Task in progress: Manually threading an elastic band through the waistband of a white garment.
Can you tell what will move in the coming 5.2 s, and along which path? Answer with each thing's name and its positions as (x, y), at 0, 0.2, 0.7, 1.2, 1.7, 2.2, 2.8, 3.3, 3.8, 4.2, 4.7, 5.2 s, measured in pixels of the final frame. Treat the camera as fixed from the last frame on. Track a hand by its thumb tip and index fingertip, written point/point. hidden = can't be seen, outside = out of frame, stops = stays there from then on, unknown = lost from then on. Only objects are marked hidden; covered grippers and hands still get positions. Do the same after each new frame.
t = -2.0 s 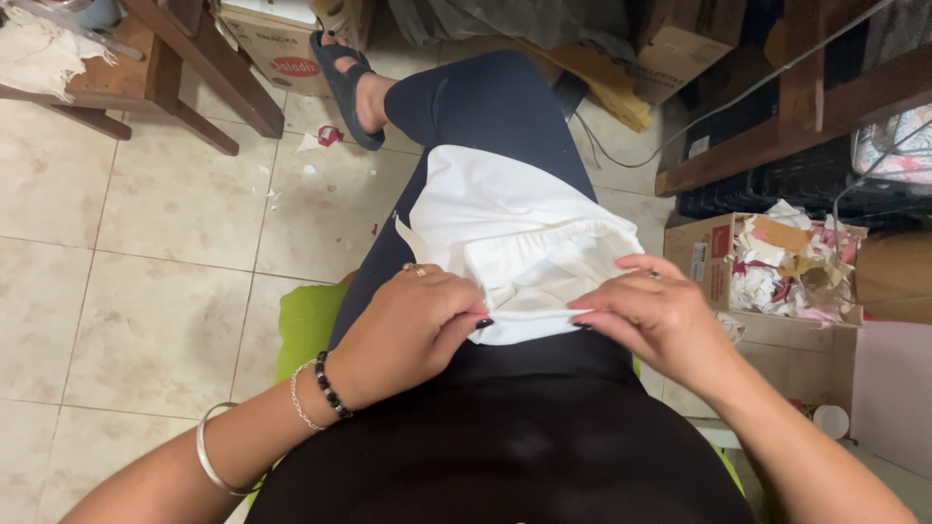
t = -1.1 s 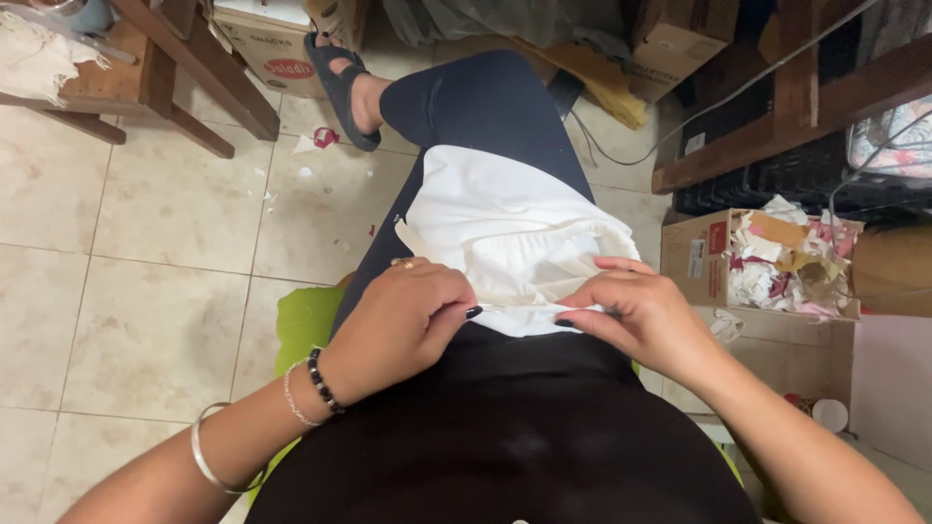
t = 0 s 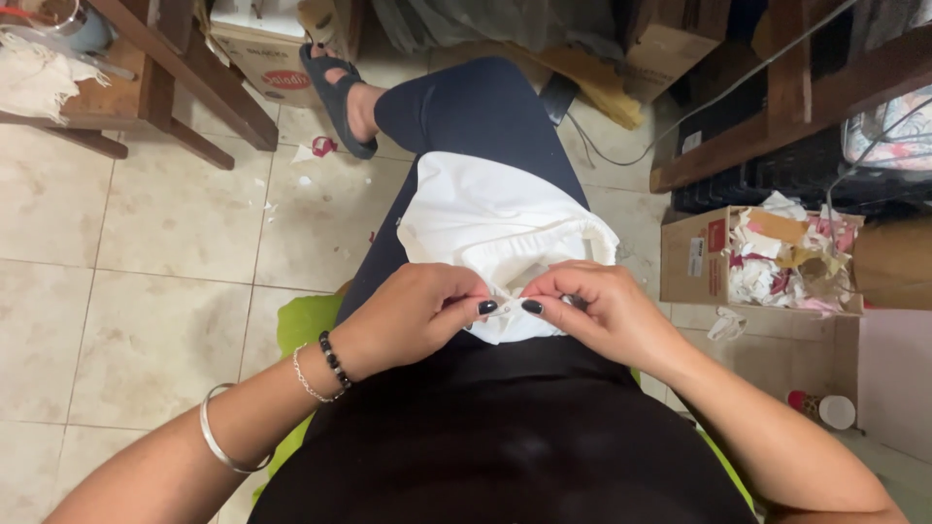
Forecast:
white garment: (507, 239) (506, 241) (507, 243) (506, 241) (521, 253) (514, 253) (506, 252) (541, 254) (523, 232) (526, 238) (525, 233) (509, 242)
white elastic band: hidden hidden hidden hidden hidden (410, 214) hidden hidden (395, 245) (435, 249) (485, 253) (437, 261)
left hand: (481, 303)/(473, 322) (493, 303)/(480, 325) (487, 320)/(482, 325) (511, 324)/(508, 323) (433, 306)/(458, 308) (384, 267)/(437, 274) (432, 282)/(477, 250) (490, 279)/(490, 267) (491, 288)/(506, 258) (488, 278)/(504, 262) (470, 260)/(482, 246) (401, 266)/(410, 245)
right hand: (531, 307)/(528, 305) (527, 308)/(529, 309) (525, 323)/(521, 314) (538, 334)/(532, 316) (603, 312)/(601, 296) (586, 334)/(572, 312) (582, 308)/(557, 302) (634, 273)/(612, 264) (527, 279)/(519, 257) (537, 274)/(527, 273) (522, 272)/(515, 272) (528, 264)/(520, 262)

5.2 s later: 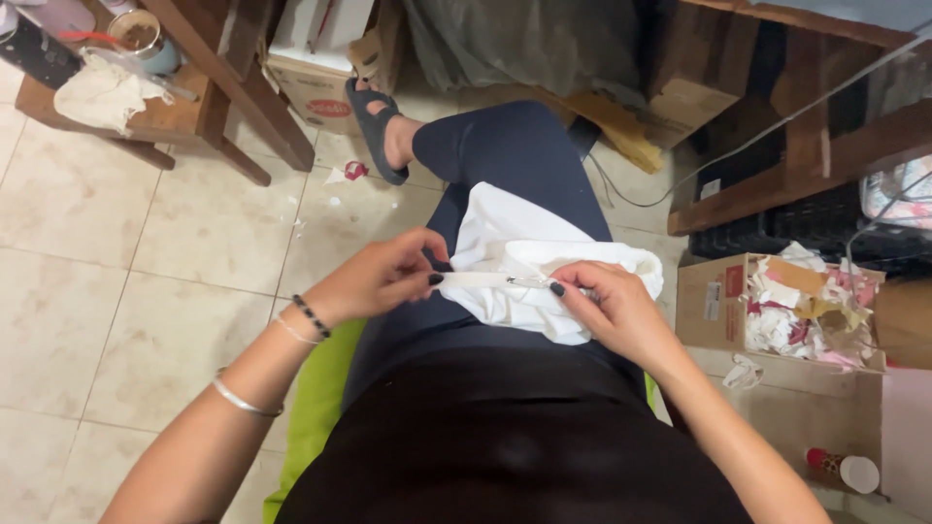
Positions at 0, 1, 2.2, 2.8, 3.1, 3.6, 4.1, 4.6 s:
white garment: (539, 266) (550, 265) (552, 255) (548, 250) (552, 255) stops
white elastic band: (469, 279) (482, 283) (524, 277) (513, 287) hidden hidden hidden (519, 275)
metal safety pin: (524, 279) (526, 278) (550, 288) (529, 282) (526, 286) (523, 284) (521, 288) (519, 274)
left hand: (435, 281)/(445, 262) (454, 302)/(471, 299) (525, 285)/(547, 275) (530, 294)/(532, 286) (520, 275)/(518, 300) (509, 278)/(512, 291) (513, 282)/(518, 291) (502, 271)/(507, 279)
right hand: (556, 288)/(547, 286) (555, 287)/(531, 267) (568, 309)/(558, 309) (538, 282)/(539, 269) (528, 293)/(529, 276) (529, 292)/(527, 280) (528, 290)/(526, 285) (539, 292)/(546, 266)

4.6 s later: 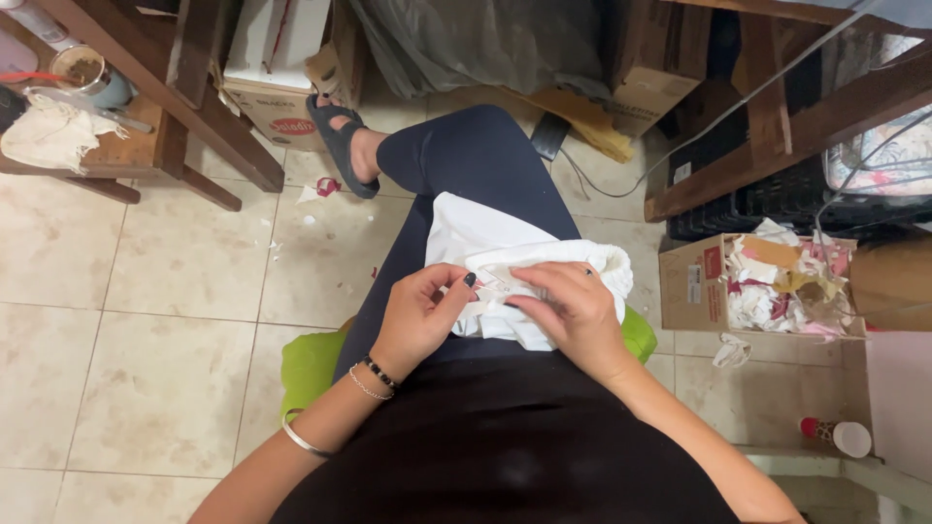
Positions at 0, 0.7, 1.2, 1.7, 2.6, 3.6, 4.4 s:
white elastic band: (488, 284) (489, 295) (488, 302) (494, 303) (498, 286) (498, 295) (489, 317)
left hand: (470, 281)/(476, 289) (482, 281)/(487, 293) (485, 280)/(480, 303) (493, 310)/(494, 319) (488, 288)/(493, 281) (476, 287)/(479, 289) (466, 333)/(479, 313)
right hand: (508, 300)/(511, 273) (515, 295)/(502, 289) (508, 305)/(504, 301) (513, 295)/(514, 294) (514, 278)/(513, 278) (528, 299)/(529, 292) (509, 296)/(507, 298)

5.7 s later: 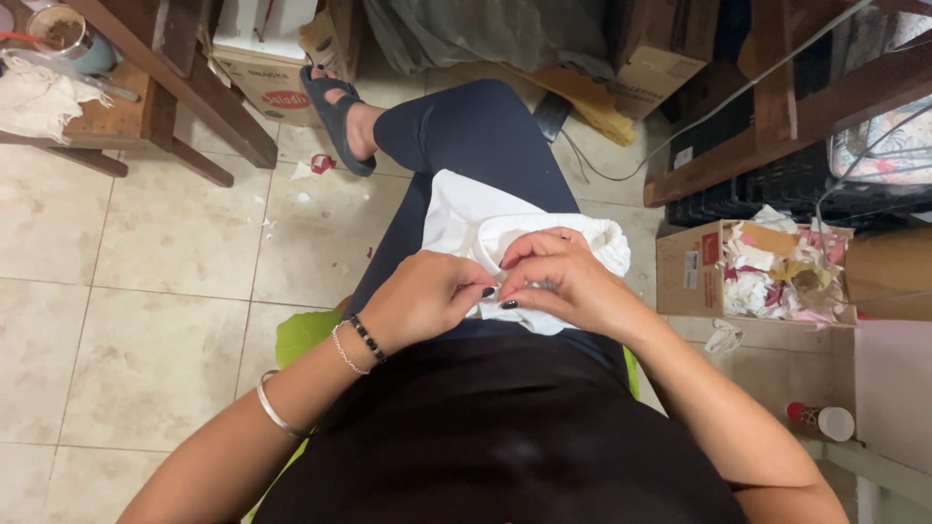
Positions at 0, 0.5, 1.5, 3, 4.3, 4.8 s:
metal safety pin: hidden hidden hidden hidden (584, 297) (513, 290)
right hand: (505, 303)/(505, 296) (500, 298)/(507, 289) (504, 301)/(497, 284) (503, 289)/(507, 280) (586, 314)/(577, 280) (531, 295)/(528, 289)

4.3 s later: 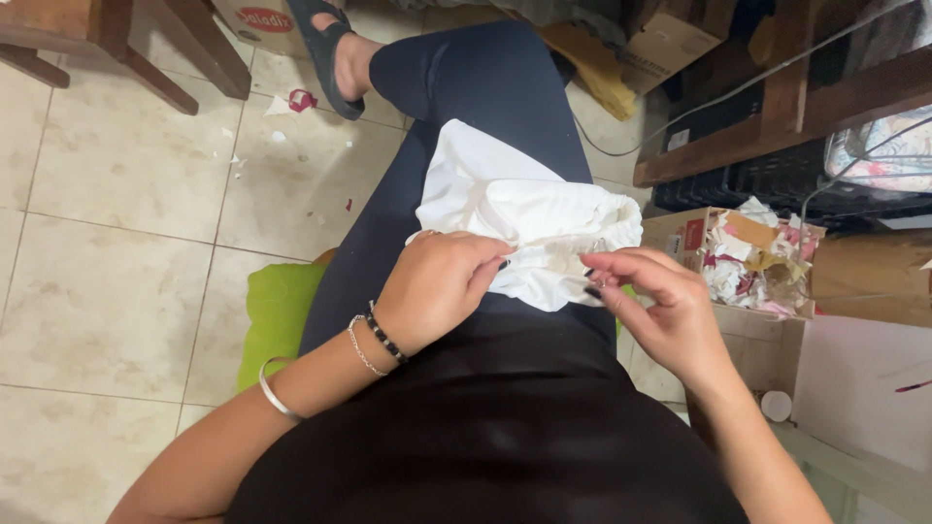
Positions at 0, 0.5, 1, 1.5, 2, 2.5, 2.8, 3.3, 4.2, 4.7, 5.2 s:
metal safety pin: (597, 274) (524, 259) (521, 264) (522, 260) (519, 258) (523, 260) (517, 257) (520, 260) (525, 268) (520, 276) (517, 272)
left hand: (496, 262)/(509, 254) (498, 263)/(508, 254) (504, 268)/(511, 260) (506, 269)/(508, 269) (502, 266)/(498, 270) (507, 275)/(503, 275) (503, 266)/(503, 266) (507, 265)/(513, 258) (510, 277)/(524, 269) (510, 276)/(518, 268) (502, 275)/(511, 268)
right hand: (596, 291)/(593, 254) (542, 267)/(540, 259) (540, 269)/(548, 269) (542, 262)/(554, 269) (543, 260)/(550, 268) (540, 252)/(546, 260) (532, 261)/(533, 253) (549, 254)/(533, 256) (537, 266)/(531, 263) (536, 274)/(524, 255) (527, 282)/(522, 265)

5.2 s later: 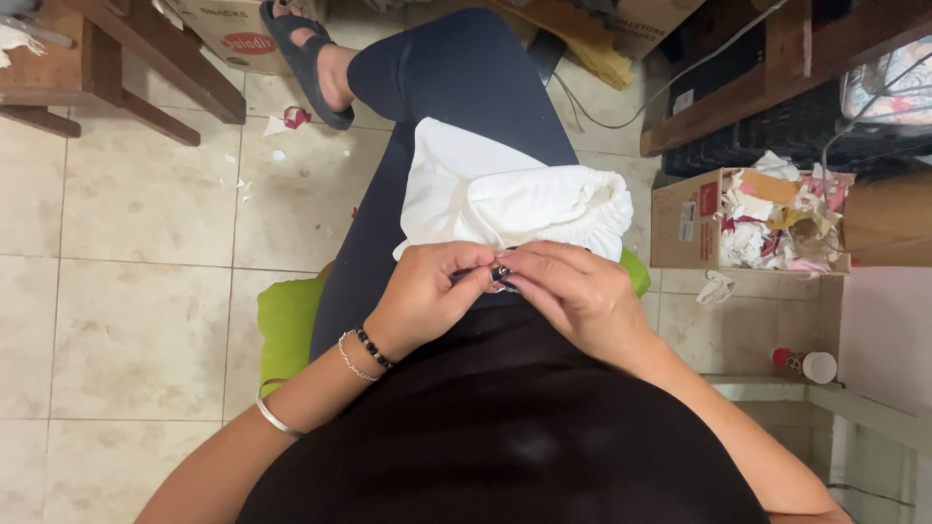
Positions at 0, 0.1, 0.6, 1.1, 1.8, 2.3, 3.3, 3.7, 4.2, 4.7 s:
white garment: (508, 198) (508, 200) (507, 200) (507, 198) (507, 198) (507, 198) (508, 199) (503, 200) (517, 211) (537, 218)
white elastic band: (479, 226) (479, 228) (478, 229) (479, 227) (478, 227) (478, 223) (480, 229) (479, 230) (503, 257) (517, 296)
left hand: (488, 272)/(498, 264) (493, 273)/(502, 266) (492, 273)/(503, 267) (492, 274)/(503, 267) (492, 273)/(503, 266) (485, 270)/(493, 255) (483, 270)/(486, 269) (478, 270)/(482, 266) (489, 257)/(515, 232) (510, 249)/(498, 257)
right hand: (509, 278)/(502, 261) (513, 277)/(505, 265) (512, 273)/(505, 265) (511, 275)/(502, 267) (510, 275)/(502, 268) (505, 274)/(502, 265) (501, 275)/(502, 268) (519, 280)/(523, 241) (530, 274)/(533, 264) (610, 258)/(591, 240)

